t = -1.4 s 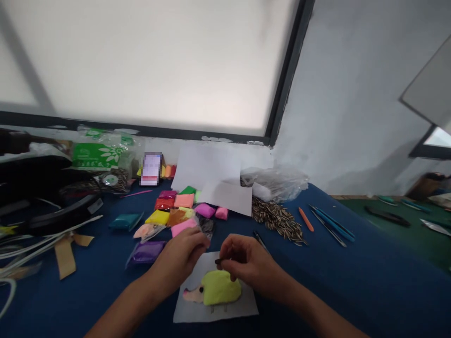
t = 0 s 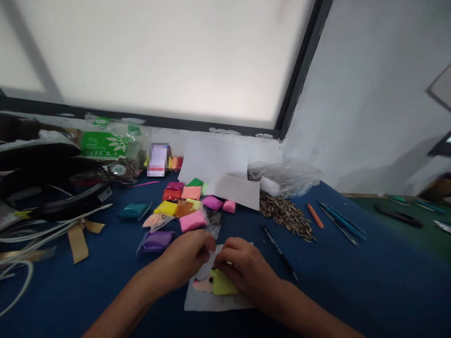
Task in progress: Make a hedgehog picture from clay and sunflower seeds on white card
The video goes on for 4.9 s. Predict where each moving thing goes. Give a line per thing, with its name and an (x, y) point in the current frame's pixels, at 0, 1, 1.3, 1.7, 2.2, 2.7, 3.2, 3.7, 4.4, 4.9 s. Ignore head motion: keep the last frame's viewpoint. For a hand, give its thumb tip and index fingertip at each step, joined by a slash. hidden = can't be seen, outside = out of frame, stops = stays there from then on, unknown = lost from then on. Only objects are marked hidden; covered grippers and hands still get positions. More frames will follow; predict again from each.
sunflower seed: (214, 268) (214, 268) (214, 268) (214, 268) (217, 260) (218, 253) (220, 246) hidden hidden hidden
left hand: (202, 253)/(213, 253) (202, 253)/(213, 253) (202, 253)/(212, 253) (203, 254)/(213, 253) (202, 253)/(215, 253) (205, 255)/(211, 256) (201, 254)/(212, 256) (200, 255)/(210, 257) (205, 262)/(211, 260) (202, 265)/(211, 267)
right hand: (218, 263)/(214, 270) (218, 264)/(213, 271) (218, 263)/(213, 270) (217, 264)/(213, 270) (232, 247)/(224, 251) (215, 259)/(213, 261) (225, 248)/(217, 248) (223, 270)/(210, 275) (225, 264)/(209, 268) (235, 267)/(221, 271)

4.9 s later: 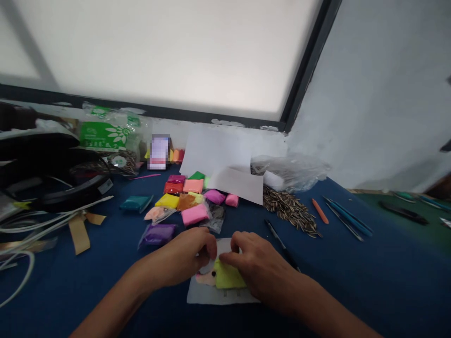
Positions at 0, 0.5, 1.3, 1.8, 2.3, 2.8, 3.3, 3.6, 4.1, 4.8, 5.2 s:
sunflower seed: hidden hidden hidden hidden hidden (227, 250) (221, 255) (219, 256) stops
left hand: (204, 258)/(214, 261) (205, 260)/(214, 263) (204, 254)/(216, 255) (206, 252)/(218, 257) stops
right hand: (238, 261)/(224, 265) (240, 268)/(224, 267) (236, 271)/(225, 272) (238, 274)/(221, 273) (228, 250)/(223, 255) (224, 252)/(221, 254) (223, 251)/(219, 258) (222, 253)/(219, 257) (221, 256)/(217, 261) (220, 256)/(217, 263) (236, 237)/(229, 242)

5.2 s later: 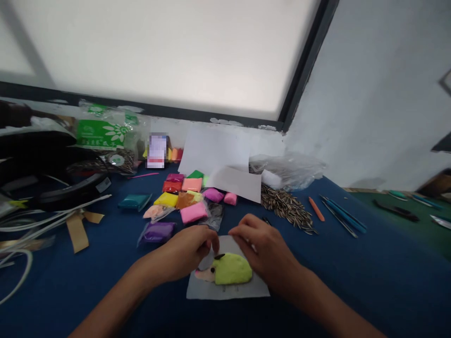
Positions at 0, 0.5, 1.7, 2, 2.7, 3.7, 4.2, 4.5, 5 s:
sunflower seed: hidden hidden hidden (253, 216) (223, 257) (217, 261) stops
small bunch of sunflower seeds: hidden (274, 206) (255, 216) stops
left hand: (205, 247)/(217, 252) (207, 248)/(218, 255) (204, 248)/(217, 247) (206, 247)/(219, 242) (208, 246)/(215, 240) (215, 250)/(217, 258) stops
right hand: (235, 235)/(228, 239) (275, 213)/(271, 214) (261, 211)/(257, 212) (255, 218)/(256, 223) (227, 256)/(219, 264) (223, 255)/(224, 266) (223, 254)/(223, 266) (226, 254)/(223, 256) (228, 250)/(220, 258)

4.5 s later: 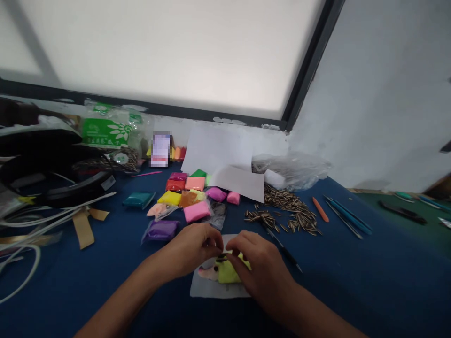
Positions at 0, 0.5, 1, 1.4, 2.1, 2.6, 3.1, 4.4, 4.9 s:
sunflower seed: hidden hidden hidden hidden hidden (249, 237) (224, 266) (220, 264) (220, 265)
right hand: (229, 253)/(226, 255) (231, 250)/(223, 257) (225, 255)/(225, 265) (225, 254)/(224, 264) (249, 219)/(246, 224) (252, 236)/(255, 242) (230, 264)/(227, 273) (226, 259)/(227, 269) (229, 258)/(228, 271)

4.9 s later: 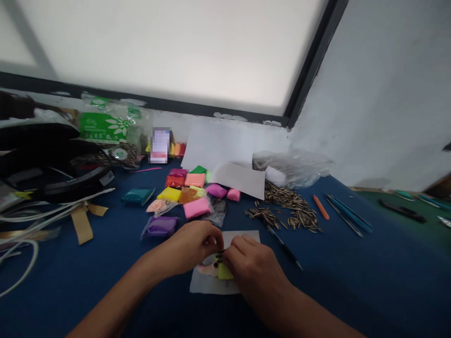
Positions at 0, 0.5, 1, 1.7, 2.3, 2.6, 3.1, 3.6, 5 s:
sunflower seed: hidden hidden hidden hidden hidden hidden hidden (253, 218) (226, 264)
left hand: (216, 246)/(221, 252) (219, 247)/(220, 249) (220, 244)/(222, 248) (212, 238)/(219, 243) (214, 237)/(224, 230) stops
right hand: (229, 254)/(229, 267) (228, 256)/(229, 264) (228, 249)/(223, 254) (222, 260)/(213, 249) (256, 212)/(250, 212) (251, 214)/(244, 212) (251, 215)/(246, 216) (257, 218)/(250, 222) (232, 261)/(229, 270)

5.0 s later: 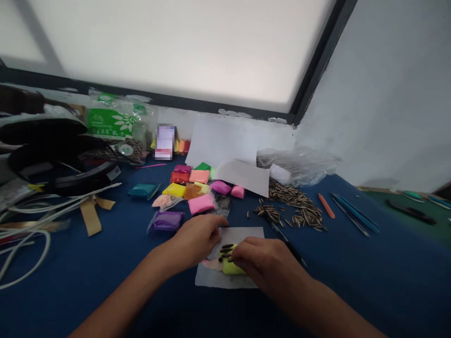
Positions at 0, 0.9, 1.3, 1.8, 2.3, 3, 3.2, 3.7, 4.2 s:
sunflower seed: hidden hidden hidden hidden hidden hidden hidden (256, 210) (236, 261)
right hand: (236, 257)/(233, 266) (237, 257)/(234, 268) (239, 260)/(233, 270) (241, 258)/(236, 268) (245, 242)/(242, 251) (252, 216)/(249, 219) (254, 215)/(250, 215) (261, 209)/(257, 212) (237, 260)/(239, 270)

